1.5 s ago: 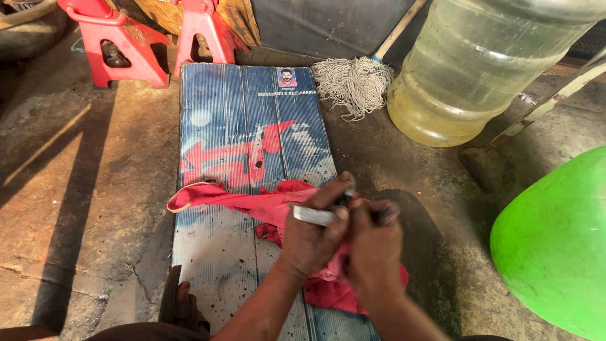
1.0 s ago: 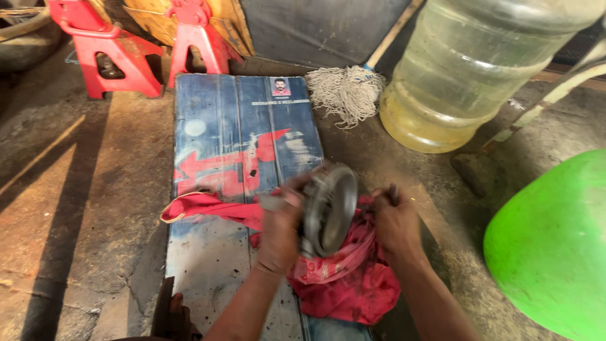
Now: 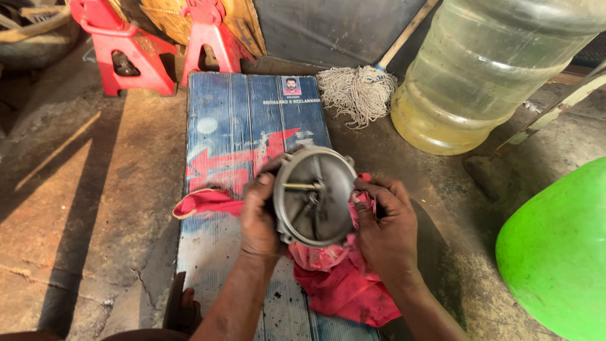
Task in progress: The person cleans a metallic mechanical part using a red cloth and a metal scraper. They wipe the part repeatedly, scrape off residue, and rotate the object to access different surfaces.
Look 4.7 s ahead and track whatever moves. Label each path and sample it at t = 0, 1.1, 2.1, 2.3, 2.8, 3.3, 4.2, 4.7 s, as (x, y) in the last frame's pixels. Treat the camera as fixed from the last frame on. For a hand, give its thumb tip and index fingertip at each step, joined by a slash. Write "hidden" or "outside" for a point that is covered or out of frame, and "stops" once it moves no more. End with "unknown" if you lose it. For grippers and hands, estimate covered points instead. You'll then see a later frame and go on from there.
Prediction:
round metal engine cover: (315, 197) (297, 182) (342, 180) (337, 175) (283, 148) (309, 160) stops
flat metal scraper blade: hidden (377, 203) (389, 205) (390, 196) (365, 213) (391, 181) (369, 184) (372, 183)
left hand: (265, 176)/(290, 157) (235, 175)/(264, 153) (276, 169)/(306, 152) (333, 193)/(334, 173) (293, 174)/(280, 152) (311, 183)/(315, 166) (305, 191)/(309, 169) (302, 189)/(314, 172)
right hand: (358, 201)/(357, 184) (367, 199)/(370, 193) (368, 187)/(357, 204) (372, 190)/(358, 192) (364, 221)/(361, 194) (382, 181)/(360, 182) (356, 195)/(355, 199) (358, 195)/(355, 202)

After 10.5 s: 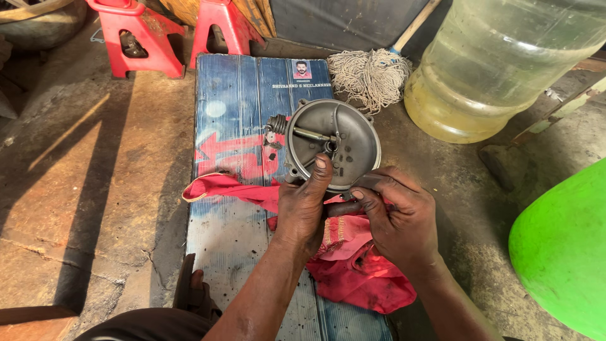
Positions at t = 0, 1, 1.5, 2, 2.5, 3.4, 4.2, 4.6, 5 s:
round metal engine cover: (333, 146) (324, 138) (327, 135) (313, 132) (334, 148) (346, 175) (362, 202) (343, 188) (287, 173)
red cloth: (352, 253) (352, 253) (352, 253) (352, 253) (335, 253) (354, 248) (356, 259) (340, 252) (344, 241)
flat metal scraper blade: (366, 183) (387, 174) (364, 187) (400, 193) (409, 191) (430, 186) (413, 197) (386, 204) (426, 191)
left hand: (325, 160)/(335, 157) (286, 165)/(316, 139) (299, 167)/(326, 149) (262, 146)/(289, 125) (280, 150)/(300, 136) (325, 159)/(325, 159) (351, 185)/(350, 185) (321, 172)/(317, 160) (248, 147)/(242, 132)
right hand: (356, 189)/(357, 186) (367, 179)/(366, 184) (350, 190)/(348, 189) (387, 201)/(404, 196) (333, 212)/(331, 193) (401, 177)/(405, 182) (388, 183)/(410, 190) (373, 194)/(388, 199) (406, 181)/(404, 194)

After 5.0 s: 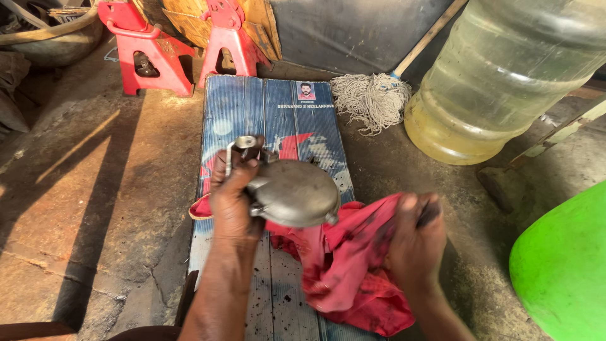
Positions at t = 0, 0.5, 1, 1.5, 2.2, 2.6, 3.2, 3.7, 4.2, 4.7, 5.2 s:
round metal engine cover: (294, 192) (323, 242) (335, 243) (329, 232) (243, 166) (271, 175) (299, 207) (304, 204) (320, 194) (311, 186) (340, 204)
red cloth: (348, 260) (356, 290) (362, 287) (341, 289) (498, 216) (484, 258) (432, 260) stops
flat metal scraper blade: (428, 212) hidden hidden hidden hidden hidden hidden hidden hidden hidden (323, 260)
left hand: (257, 167)/(251, 152) (314, 217)/(311, 210) (325, 215)/(319, 214) (321, 205)/(316, 202) (168, 162)/(158, 144) (211, 159)/(212, 138) (266, 176)/(269, 176) (275, 181)/(276, 172) (279, 166)/(289, 161) (274, 165)/(280, 156) (296, 170)/(314, 168)
right hand: (409, 202)/(406, 214) (360, 204)/(365, 208) (373, 205)/(372, 206) (360, 227)/(353, 221) (432, 108)/(432, 91) (412, 219)/(412, 202) (594, 330)/(582, 328) (478, 290)/(475, 283) (535, 286)/(533, 280) (331, 284)/(318, 276) (356, 251)/(346, 223)

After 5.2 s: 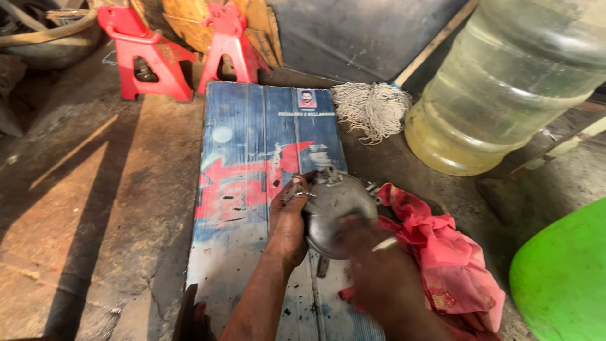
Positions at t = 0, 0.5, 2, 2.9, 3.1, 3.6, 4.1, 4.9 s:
round metal engine cover: (340, 214) (338, 229) (343, 242) (345, 240) (335, 243) (320, 218) (335, 238) (330, 247)
red cloth: (440, 265) (440, 265) (440, 265) (440, 265) (440, 265) (425, 268) (410, 261) (425, 298)
left hand: (296, 180)/(314, 178) (307, 180)/(328, 181) (333, 208)/(340, 200) (334, 211)/(344, 203) (325, 205)/(334, 198) (290, 185)/(297, 187) (329, 206)/(333, 198) (323, 207)/(330, 204)
right hand: (356, 261)/(346, 233) (323, 272)/(342, 220) (384, 229)/(377, 216) (389, 219)/(380, 216) (396, 236)/(398, 234) (402, 243)/(417, 226) (402, 222)/(399, 221) (383, 241)/(356, 220)

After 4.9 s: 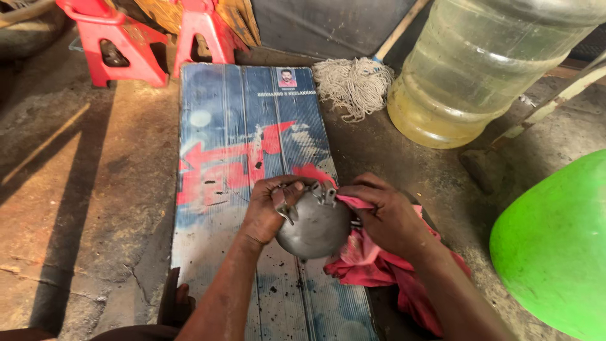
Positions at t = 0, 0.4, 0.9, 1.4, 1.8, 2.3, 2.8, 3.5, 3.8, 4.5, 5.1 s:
round metal engine cover: (313, 223) (309, 214) (309, 213) (308, 194) (314, 179) (330, 182) (340, 183) (355, 209) (313, 174) (321, 185) (304, 181)
red cloth: (388, 256) (390, 256) (395, 254) (399, 208) (398, 228) (394, 240) (398, 242) (403, 247) (395, 232) (407, 245) (395, 242)
left hand: (304, 184)/(312, 181) (293, 181)/(304, 177) (290, 180)/(300, 178) (268, 175)/(277, 168) (266, 174)/(280, 165) (296, 182)/(297, 161) (305, 184)/(299, 161) (325, 193)/(319, 169) (269, 181)/(278, 162) (277, 186)/(283, 159) (257, 183)/(270, 165)
right hand: (365, 213)/(337, 194) (382, 213)/(360, 198) (362, 220)/(350, 204) (400, 171)/(395, 174) (345, 215)/(340, 200) (336, 226)/(331, 209) (337, 225)/(333, 203) (402, 175)/(410, 182) (320, 245)/(312, 222) (372, 202)/(373, 199) (349, 202)/(352, 199)

